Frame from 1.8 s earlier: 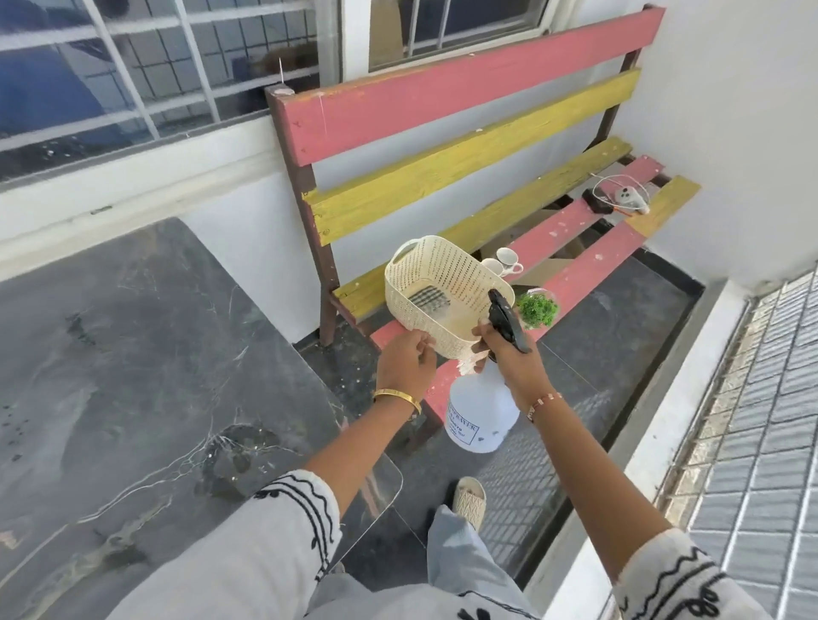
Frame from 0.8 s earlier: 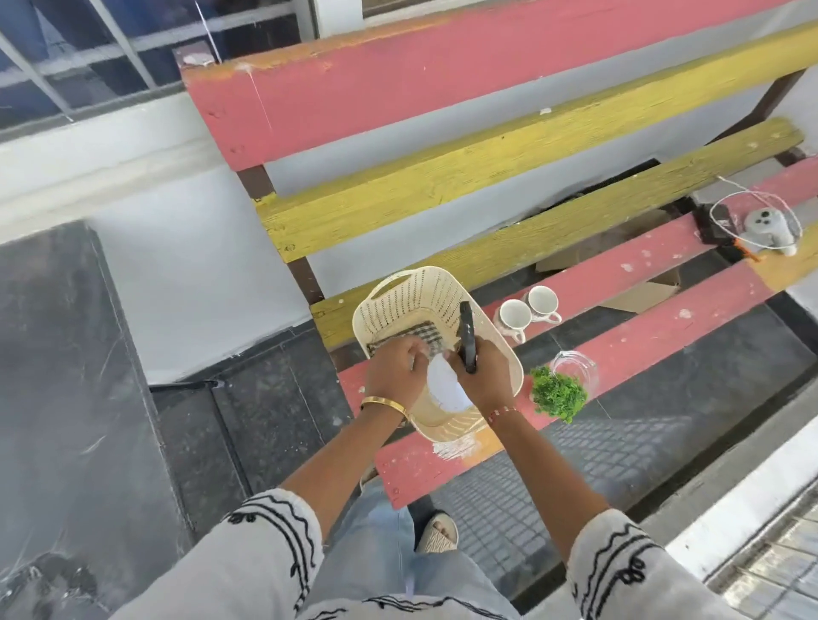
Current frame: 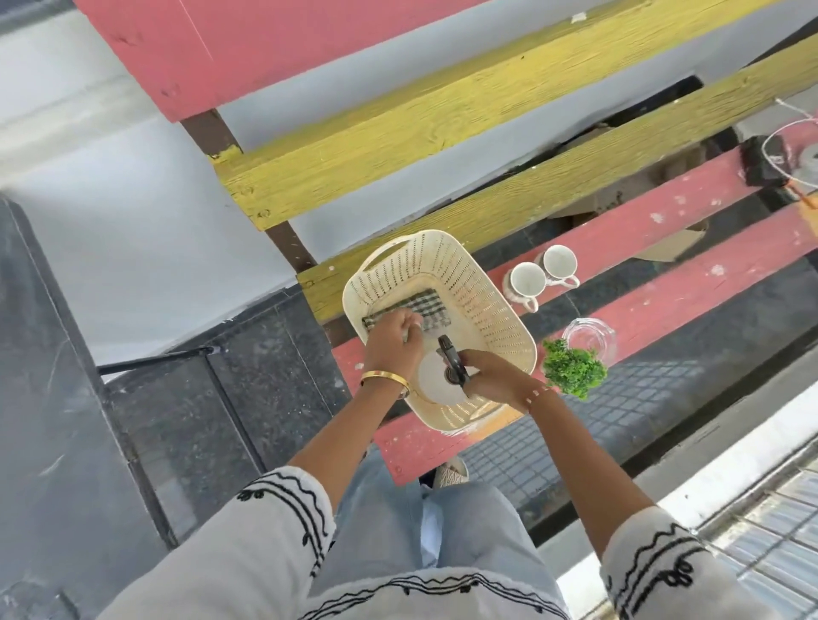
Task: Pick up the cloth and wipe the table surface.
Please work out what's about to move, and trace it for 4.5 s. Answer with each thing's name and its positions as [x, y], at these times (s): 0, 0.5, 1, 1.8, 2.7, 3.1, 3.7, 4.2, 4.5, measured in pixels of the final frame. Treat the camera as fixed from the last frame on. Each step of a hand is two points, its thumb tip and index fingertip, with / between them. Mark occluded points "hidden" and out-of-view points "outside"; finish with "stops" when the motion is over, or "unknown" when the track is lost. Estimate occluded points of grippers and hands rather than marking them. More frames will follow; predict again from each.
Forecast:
black and white checkered cloth: [412, 311] [419, 308] [412, 312] [361, 284] outside outside outside outside outside
left hand: [413, 322]/[421, 322] [409, 300]/[417, 295] [396, 302]/[405, 295] [353, 316]/[335, 325] outside outside outside outside outside
right hand: [464, 391]/[444, 372] [441, 312]/[432, 302] [423, 311]/[439, 298] [359, 264]/[361, 251] outside outside unknown

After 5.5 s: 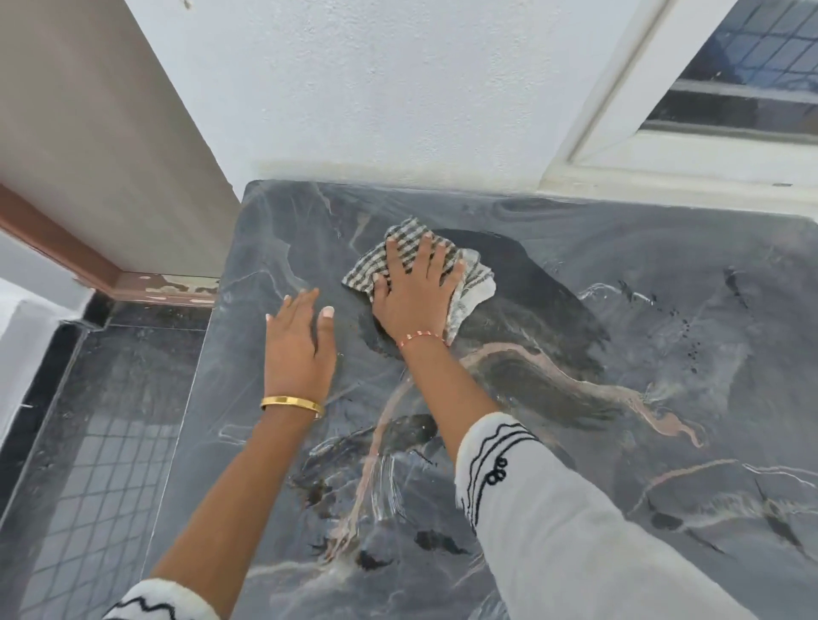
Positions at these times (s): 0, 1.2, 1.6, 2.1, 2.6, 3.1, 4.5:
black and white checkered cloth: [419, 274] [455, 395] [461, 390] [443, 333] [443, 305] [449, 234] [273, 340]
left hand: [323, 309]/[314, 289] [363, 329]/[356, 310] [384, 318]/[374, 296] [385, 284]/[377, 264] [383, 267]/[377, 245] [383, 217]/[379, 201] [201, 246]/[204, 238]
right hand: [382, 279]/[395, 243] [426, 386]/[452, 341] [422, 374]/[432, 327] [421, 320]/[429, 280] [415, 295]/[432, 258] [422, 223]/[439, 189] [225, 354]/[226, 310]

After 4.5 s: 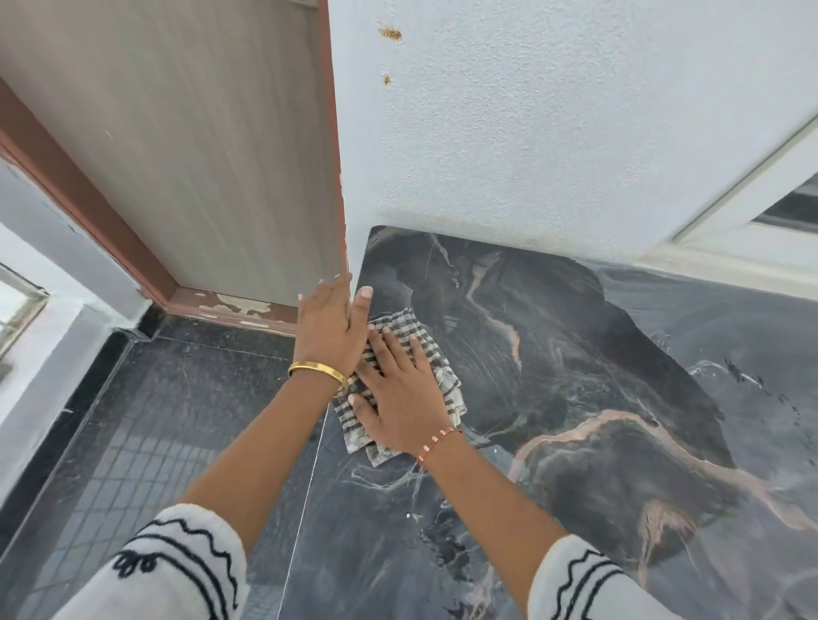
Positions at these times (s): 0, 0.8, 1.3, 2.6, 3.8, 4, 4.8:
black and white checkered cloth: [397, 384] [396, 259] [515, 279] [384, 367] [656, 565] [602, 590] [333, 565]
left hand: [361, 288]/[349, 278] [353, 271]/[338, 260] [455, 286]/[438, 271] [355, 317]/[347, 301] [525, 528]/[504, 476] [448, 520]/[435, 468] [268, 529]/[267, 474]
right hand: [354, 393]/[353, 348] [363, 256]/[368, 219] [495, 276]/[496, 241] [323, 372]/[356, 318] [619, 544]/[659, 506] [561, 558]/[614, 530] [266, 581]/[291, 502]

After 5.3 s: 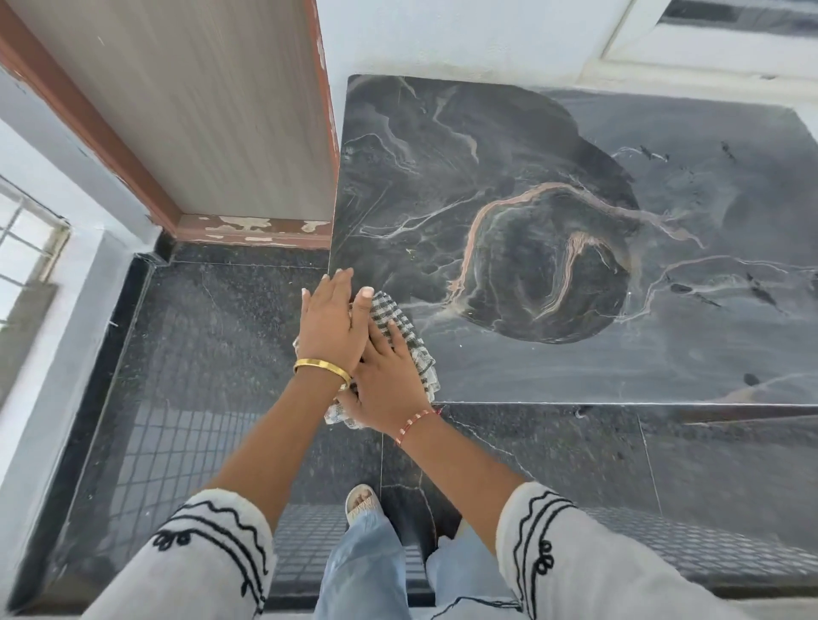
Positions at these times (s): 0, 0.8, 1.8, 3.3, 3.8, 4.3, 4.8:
black and white checkered cloth: [381, 355] [640, 357] [700, 324] [588, 129] [558, 109] [592, 111] [692, 115]
left hand: [361, 289]/[347, 269] [571, 319]/[547, 296] [683, 276]/[658, 257] [580, 123]/[559, 114] [560, 98]/[533, 95] [613, 102]/[577, 97] [724, 124]/[688, 115]
right hand: [334, 378]/[335, 331] [617, 352]/[621, 316] [681, 339]/[682, 308] [565, 141]/[559, 120] [538, 114]/[532, 90] [578, 116]/[570, 95] [682, 117]/[679, 95]

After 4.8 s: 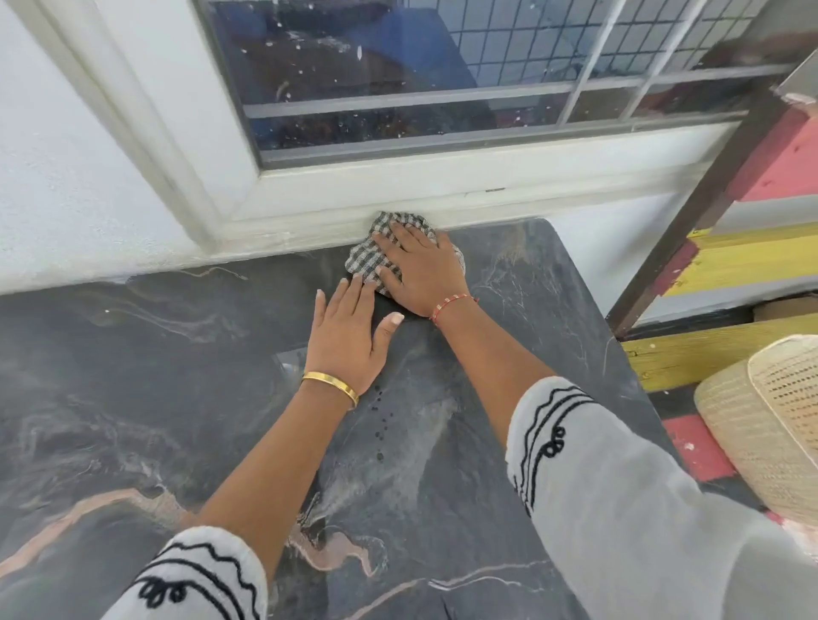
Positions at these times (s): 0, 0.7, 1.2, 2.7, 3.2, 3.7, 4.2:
black and white checkered cloth: [401, 257] [557, 273] [511, 333] [557, 373] [634, 430] [565, 526] [340, 546]
left hand: [395, 306]/[369, 278] [508, 321]/[484, 286] [383, 370]/[366, 315] [534, 436]/[506, 383] [578, 495]/[546, 431] [464, 580]/[440, 492] outside/[227, 575]
right hand: [382, 266]/[379, 231] [542, 277]/[555, 244] [482, 325]/[512, 294] [526, 391]/[530, 342] [604, 439]/[618, 392] [525, 525]/[559, 475] [292, 592]/[311, 514]

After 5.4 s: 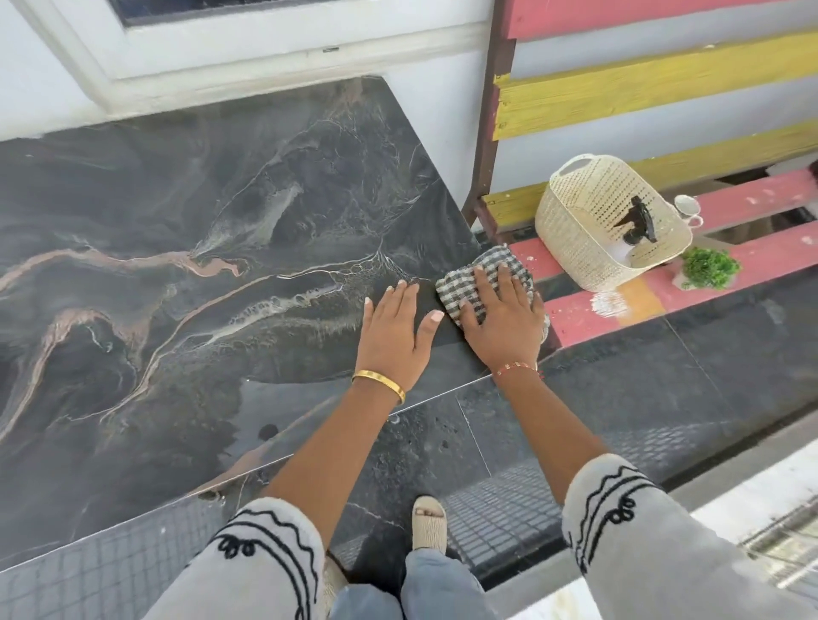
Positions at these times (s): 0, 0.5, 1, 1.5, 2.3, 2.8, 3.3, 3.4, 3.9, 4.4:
black and white checkered cloth: [488, 293] [397, 365] [242, 414] [263, 473] [309, 391] [328, 377] [297, 406] [243, 429] outside outside
left hand: [431, 309]/[413, 282] [319, 361]/[311, 323] [178, 384]/[174, 347] [198, 413]/[192, 373] [182, 412]/[182, 378] [240, 389]/[230, 358] [188, 409]/[182, 373] [137, 429]/[138, 388] outside outside
right hand: [466, 304]/[481, 269] [363, 368]/[392, 336] [177, 461]/[209, 401] [241, 523]/[249, 489] [325, 348]/[344, 316] [298, 403]/[304, 344] [255, 421]/[278, 365] [188, 452]/[220, 394] outside outside

